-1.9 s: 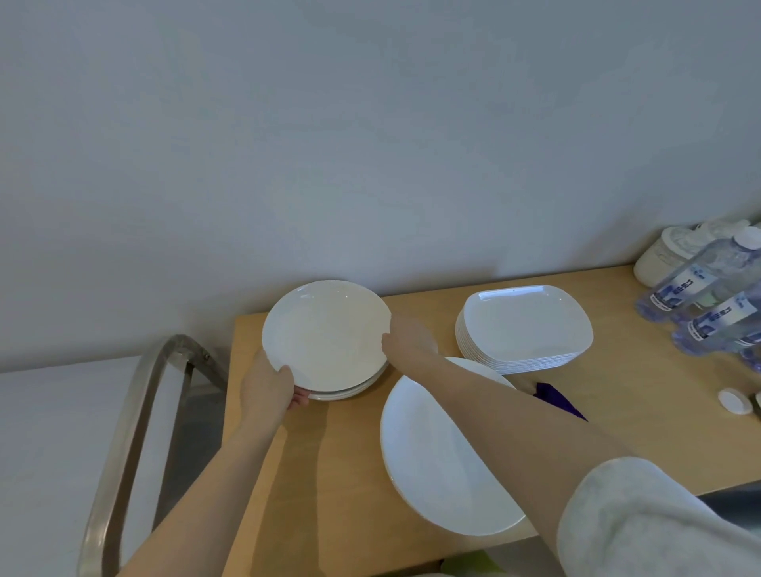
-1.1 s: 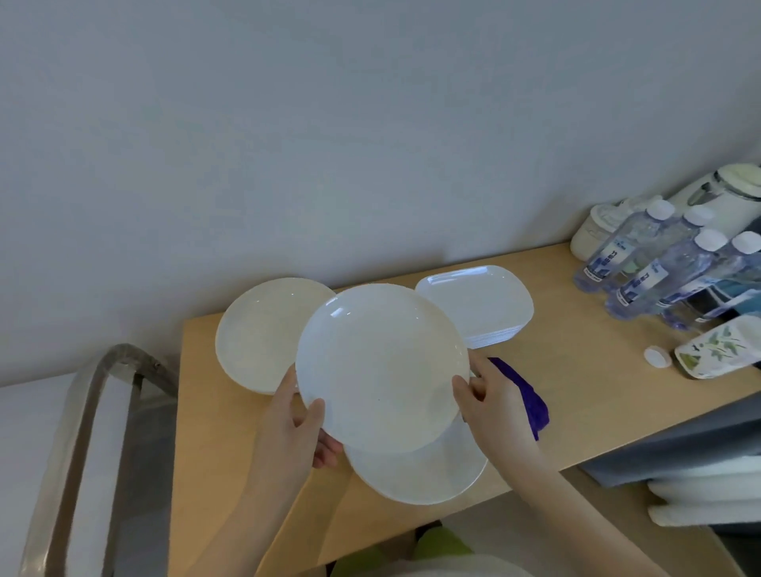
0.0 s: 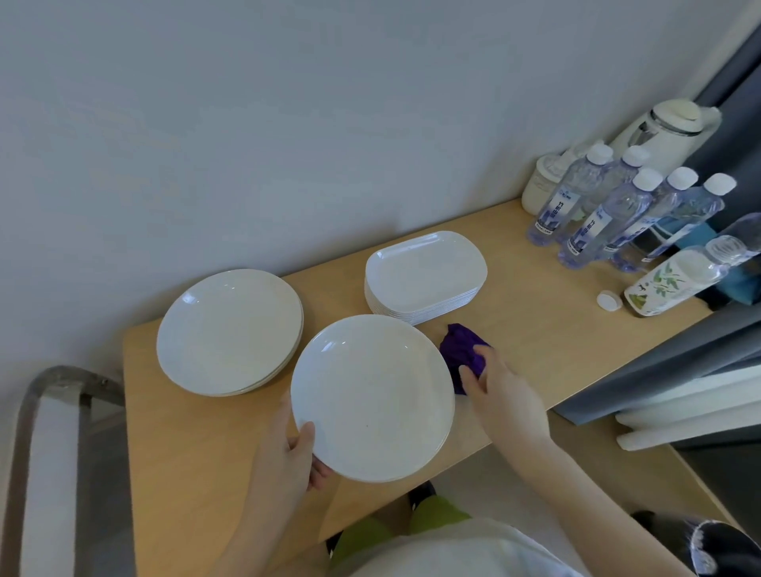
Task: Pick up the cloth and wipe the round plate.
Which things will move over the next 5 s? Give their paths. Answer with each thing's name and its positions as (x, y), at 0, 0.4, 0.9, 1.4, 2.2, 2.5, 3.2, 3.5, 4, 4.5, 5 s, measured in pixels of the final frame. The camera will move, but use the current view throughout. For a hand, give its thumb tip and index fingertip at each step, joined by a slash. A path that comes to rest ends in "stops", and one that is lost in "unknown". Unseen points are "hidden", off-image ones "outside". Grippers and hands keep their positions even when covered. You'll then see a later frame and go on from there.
purple cloth: (461, 353) (470, 359) (383, 372) (379, 399) (306, 400) (363, 349) (303, 405) (348, 438) (336, 346) (357, 339) (314, 370)
right hand: (463, 363)/(475, 344) (481, 358)/(487, 344) (402, 358)/(404, 355) (397, 417)/(407, 390) (322, 419)/(306, 373) (380, 358)/(380, 323) (310, 419)/(309, 374) (353, 444)/(365, 404) (346, 359)/(352, 313) (368, 351)/(371, 309) (319, 380)/(318, 340)

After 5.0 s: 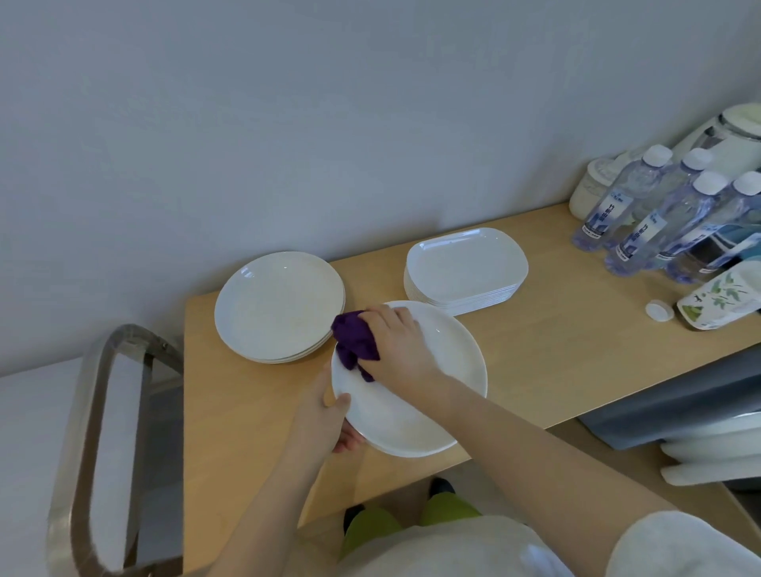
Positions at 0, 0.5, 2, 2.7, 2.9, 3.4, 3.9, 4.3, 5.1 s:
round white plate: (279, 305) (279, 305) (279, 305) (279, 305) (279, 305) (280, 306) (281, 307) (287, 286) (405, 364)
purple cloth: (354, 341) (424, 401) (523, 317) (534, 341) stops
left hand: (345, 392)/(341, 355) (348, 395)/(346, 358) (341, 393)/(330, 359) (277, 359)/(279, 353) (233, 347)/(235, 346) (226, 327)/(215, 335) (220, 329)/(215, 332) (222, 309)/(217, 299) (332, 377)/(326, 365)
right hand: (356, 355)/(358, 318) (425, 414)/(422, 376) (523, 325)/(512, 304) (448, 291)/(448, 290) (379, 283)/(376, 294) (328, 289)/(342, 277) (337, 289)/(343, 280) (344, 269)/(344, 254) (474, 348)/(468, 318)

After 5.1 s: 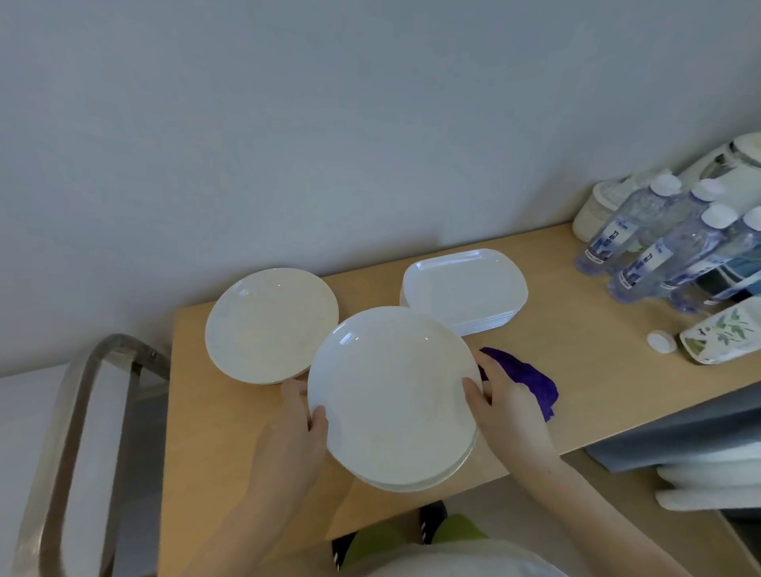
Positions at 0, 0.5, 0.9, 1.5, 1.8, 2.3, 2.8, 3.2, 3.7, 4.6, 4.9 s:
purple cloth: (523, 381) (523, 381) (523, 381) (515, 365) (489, 324) (342, 397) (394, 362) (325, 370) (379, 340) (423, 386) (338, 359)
left hand: (317, 405)/(313, 393) (322, 407)/(321, 397) (321, 406)/(317, 399) (320, 402)/(319, 392) (321, 393)/(319, 389) (327, 393)/(338, 356) (324, 391)/(332, 350) (326, 392)/(339, 360) (326, 392)/(335, 359) (327, 394)/(331, 359) (320, 396)/(330, 362)
right hand: (467, 379)/(463, 347) (469, 388)/(486, 350) (479, 377)/(487, 373) (518, 377)/(521, 353) (494, 341)/(496, 306) (357, 439)/(352, 408) (431, 396)/(428, 376) (335, 401)/(341, 363) (401, 363)/(416, 333) (439, 426)/(450, 388) (353, 365)/(357, 331)

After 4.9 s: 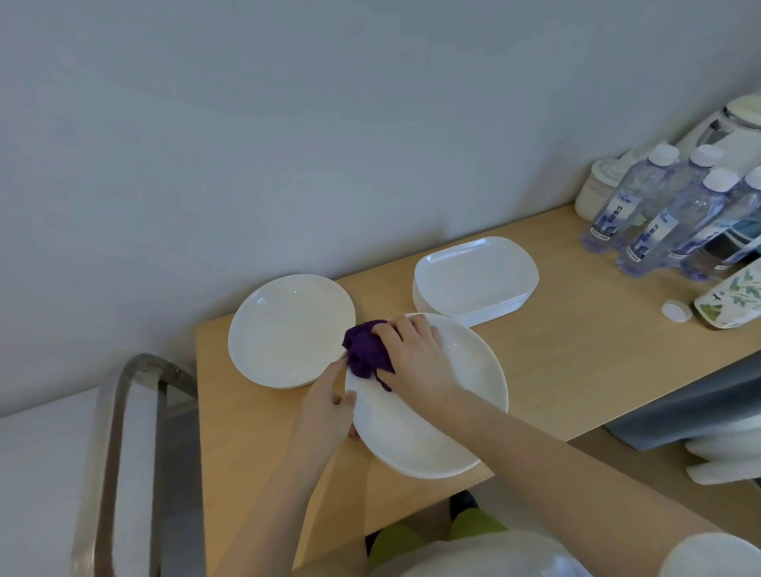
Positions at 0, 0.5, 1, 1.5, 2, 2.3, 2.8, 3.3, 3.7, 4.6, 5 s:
purple cloth: (366, 350) (429, 344) (428, 345) (376, 408) (443, 362) (403, 342) (432, 351) (518, 337) (507, 352) stops
left hand: (347, 392)/(354, 359) (352, 388)/(351, 353) (350, 388)/(351, 356) (351, 392)/(356, 356) (350, 393)/(357, 359) (349, 392)/(356, 358) (351, 389)/(354, 357) (349, 391)/(351, 355) (347, 375)/(341, 361) (242, 361)/(222, 361) (236, 357)/(232, 362)
right hand: (376, 360)/(377, 326) (435, 352)/(447, 327) (431, 341)/(449, 330) (370, 405)/(387, 380) (468, 400)/(471, 368) (405, 359)/(418, 332) (444, 351)/(451, 342) (534, 355)/(532, 329) (513, 357)/(514, 337) (341, 301)/(333, 292) (342, 300)/(344, 286)

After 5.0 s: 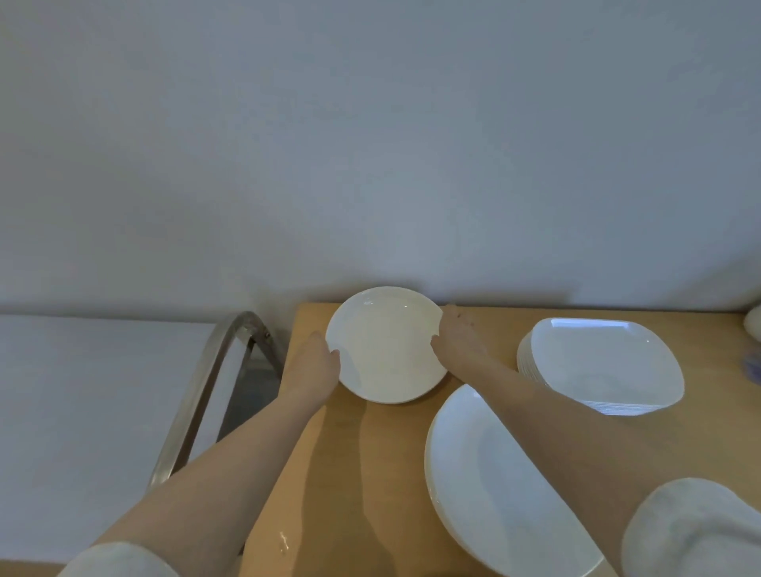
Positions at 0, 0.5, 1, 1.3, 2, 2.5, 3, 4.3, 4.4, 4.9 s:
round white plate: (388, 344) (390, 346) (400, 328) (449, 335) (518, 463) (518, 474) stops
purple cloth: (649, 475) (649, 475) (649, 475) (649, 475) (649, 475) (649, 475) (649, 475) (531, 444) (492, 447) (519, 498)
left hand: (329, 349)/(323, 352) (328, 351)/(321, 345) (333, 338)/(333, 342) (367, 335)/(365, 335) (426, 424)/(423, 427) (432, 436)/(428, 438) (435, 424)/(429, 438) (431, 450)/(431, 431) (433, 452)/(432, 429) (434, 458)/(429, 405)
right hand: (445, 332)/(449, 317) (450, 334)/(449, 321) (467, 310)/(464, 300) (534, 321)/(524, 316) (620, 471)/(605, 446) (619, 483)/(608, 457) (650, 462)/(643, 446) (561, 456)/(539, 427) (515, 458)/(502, 432) (551, 538)/(523, 481)

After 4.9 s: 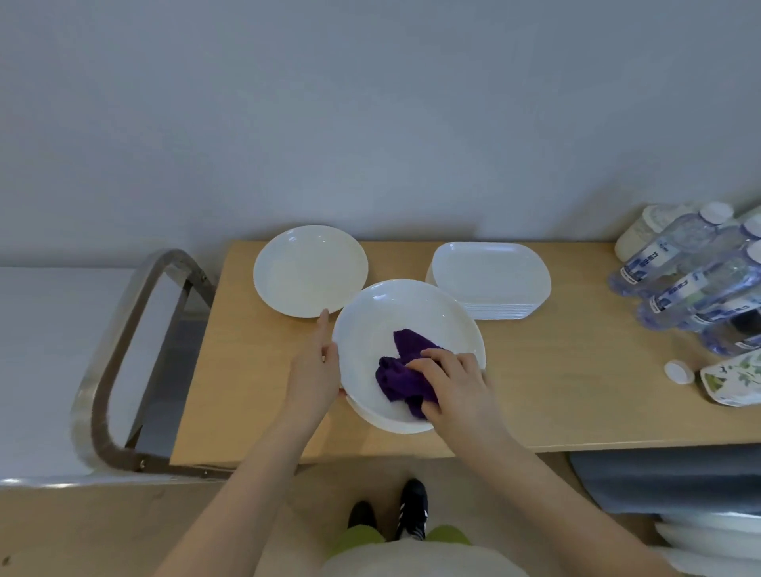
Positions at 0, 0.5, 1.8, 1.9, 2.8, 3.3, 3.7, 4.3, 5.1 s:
purple cloth: (407, 372) (389, 304) (342, 327) (345, 340) (345, 315) (371, 393) (424, 338) (398, 298) (348, 322)
left hand: (336, 344)/(333, 304) (332, 342)/(352, 311) (336, 343)/(337, 321) (335, 347)/(338, 324) (306, 293)/(331, 304) (339, 320)/(344, 311) (337, 320)/(348, 312) (337, 322)/(348, 313) (334, 335)/(353, 324)
right hand: (426, 395)/(408, 356) (403, 319)/(399, 287) (345, 346)/(346, 308) (344, 358)/(344, 323) (344, 325)/(345, 300) (371, 404)/(369, 375) (431, 343)/(430, 323) (417, 306)/(409, 290) (348, 332)/(363, 317)

